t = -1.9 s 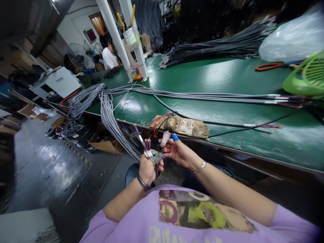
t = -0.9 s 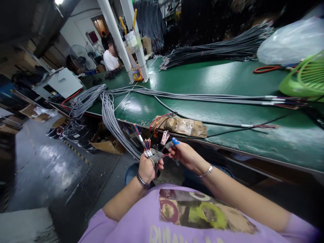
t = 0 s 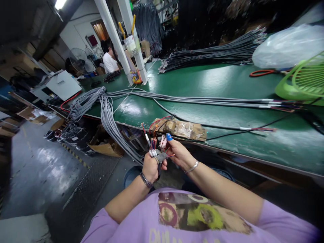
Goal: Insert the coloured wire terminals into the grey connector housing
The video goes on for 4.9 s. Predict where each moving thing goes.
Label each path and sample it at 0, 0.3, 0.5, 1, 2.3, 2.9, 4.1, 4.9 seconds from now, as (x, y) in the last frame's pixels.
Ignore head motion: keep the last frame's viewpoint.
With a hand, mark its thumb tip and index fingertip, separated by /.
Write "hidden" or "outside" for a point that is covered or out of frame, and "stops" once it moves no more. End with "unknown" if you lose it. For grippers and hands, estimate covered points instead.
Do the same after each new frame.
bundle of grey cables with coloured wire ends: (153, 152) (151, 153) (150, 157) (149, 159) (149, 155) (157, 160) (152, 151) (154, 159)
left hand: (167, 153)/(164, 158) (165, 154)/(162, 159) (163, 156)/(162, 163) (162, 156)/(160, 163) (162, 152)/(161, 159) (170, 164)/(167, 167) (165, 151)/(163, 156) (166, 157)/(165, 163)
right hand: (168, 133)/(162, 141) (171, 133)/(163, 143) (170, 141)/(165, 150) (164, 156)/(167, 158) unknown

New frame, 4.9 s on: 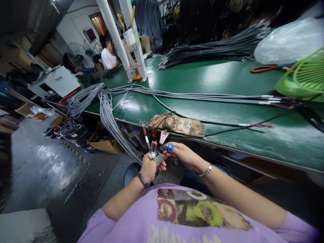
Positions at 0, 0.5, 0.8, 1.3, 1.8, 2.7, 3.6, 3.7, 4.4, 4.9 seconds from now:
bundle of grey cables with coloured wire ends: (153, 155) (152, 155) (147, 157) (150, 158) (145, 155) (151, 155) (147, 152) (149, 153) (148, 149) (150, 146)
left hand: (165, 153)/(164, 159) (164, 155)/(164, 162) (160, 156)/(161, 160) (162, 156)/(162, 163) (158, 152)/(159, 156) (162, 154)/(162, 159) (160, 152)/(159, 156) (161, 153)/(160, 158) (161, 150)/(160, 154) (163, 148)/(162, 151)
right hand: (166, 147)/(165, 151) (161, 154)/(163, 155) (162, 148)/(164, 150) (157, 154)/(162, 156) (161, 153)/(163, 154) (160, 151)/(163, 153) (164, 142)/(163, 147) (160, 149)/(162, 151) (167, 131)/(164, 139) (166, 133)/(163, 137)

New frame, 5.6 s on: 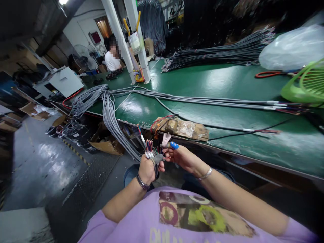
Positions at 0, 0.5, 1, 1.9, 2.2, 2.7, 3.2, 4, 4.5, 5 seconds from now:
bundle of grey cables with coloured wire ends: (149, 154) (149, 150) (150, 150) (155, 159) (151, 158) (148, 150) (150, 150) (150, 153) (148, 151) (150, 151)
left hand: (162, 154)/(162, 158) (163, 150)/(163, 154) (163, 150)/(164, 154) (167, 158)/(166, 164) (163, 156)/(163, 161) (162, 150)/(161, 154) (163, 150)/(163, 153) (163, 152)/(162, 156) (160, 149)/(161, 152) (163, 148)/(163, 153)
right hand: (169, 144)/(164, 147) (168, 135)/(164, 140) (168, 137)/(166, 140) (164, 156)/(166, 158) (164, 155)/(168, 158) (168, 135)/(165, 143) (172, 136)/(165, 145) (172, 134)/(166, 142) (171, 135)/(166, 143) (169, 132)/(165, 139)

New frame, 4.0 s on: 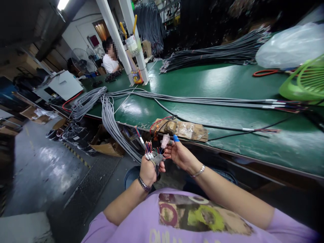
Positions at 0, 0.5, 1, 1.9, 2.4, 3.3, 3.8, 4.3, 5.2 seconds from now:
left hand: (162, 154)/(162, 158) (160, 151)/(161, 154) (163, 150)/(163, 155) (161, 154)/(162, 161) (164, 158)/(164, 165) (162, 151)/(163, 155) (164, 149)/(165, 152) (164, 151)/(165, 155) (160, 149)/(161, 153)
right hand: (171, 135)/(166, 143) (170, 136)/(166, 144) (169, 134)/(164, 140) (165, 154)/(165, 157) (162, 157)/(165, 159) (168, 135)/(163, 141) (171, 135)/(161, 141) (170, 134)/(162, 141) (168, 138)/(166, 143)

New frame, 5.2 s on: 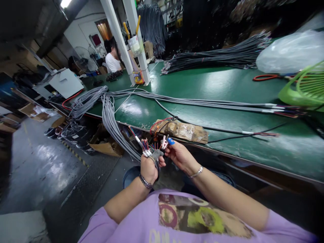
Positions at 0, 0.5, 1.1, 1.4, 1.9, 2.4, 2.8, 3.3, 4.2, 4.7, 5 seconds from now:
bundle of grey cables with coloured wire ends: (147, 153) (149, 153) (149, 153) (150, 153) (145, 158) (150, 163) (153, 170) (151, 164) (152, 163) (146, 160) (148, 162)
left hand: (160, 149)/(161, 154) (162, 150)/(162, 154) (162, 150)/(162, 155) (162, 151)/(162, 155) (157, 156)/(161, 159) (163, 165)/(162, 157) (168, 175)/(164, 159) (166, 167)/(166, 157) (167, 164)/(163, 168) (159, 158)/(158, 164) (163, 161)/(161, 165)
right hand: (168, 139)/(166, 144) (168, 137)/(162, 141) (168, 135)/(165, 141) (168, 135)/(165, 141) (175, 144)/(172, 149) (165, 163)/(164, 161) (161, 166)/(161, 167) (166, 165)/(167, 170) (161, 159)/(165, 161) (164, 158)/(166, 161) (160, 158)/(160, 158)

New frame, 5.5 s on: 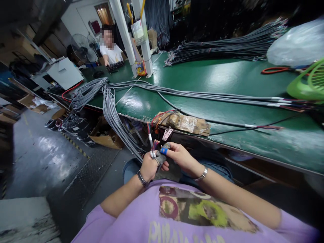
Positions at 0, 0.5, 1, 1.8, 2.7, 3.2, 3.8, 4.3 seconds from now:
bundle of grey cables with coloured wire ends: (153, 154) (150, 153) (153, 154) (147, 152) (149, 153) (147, 153) (144, 150) (152, 143)
left hand: (168, 154)/(164, 159) (166, 154)/(162, 158) (168, 156)/(164, 160) (161, 151)/(160, 155) (164, 153)/(160, 158) (161, 151)/(160, 156) (159, 149)/(157, 154) (167, 145)/(163, 148)
right hand: (160, 150)/(165, 153) (165, 147)/(165, 152) (161, 152)/(164, 155) (169, 142)/(171, 147) (161, 150)/(165, 153) (162, 150)/(164, 153) (175, 139)/(172, 146) (171, 128)/(166, 135)

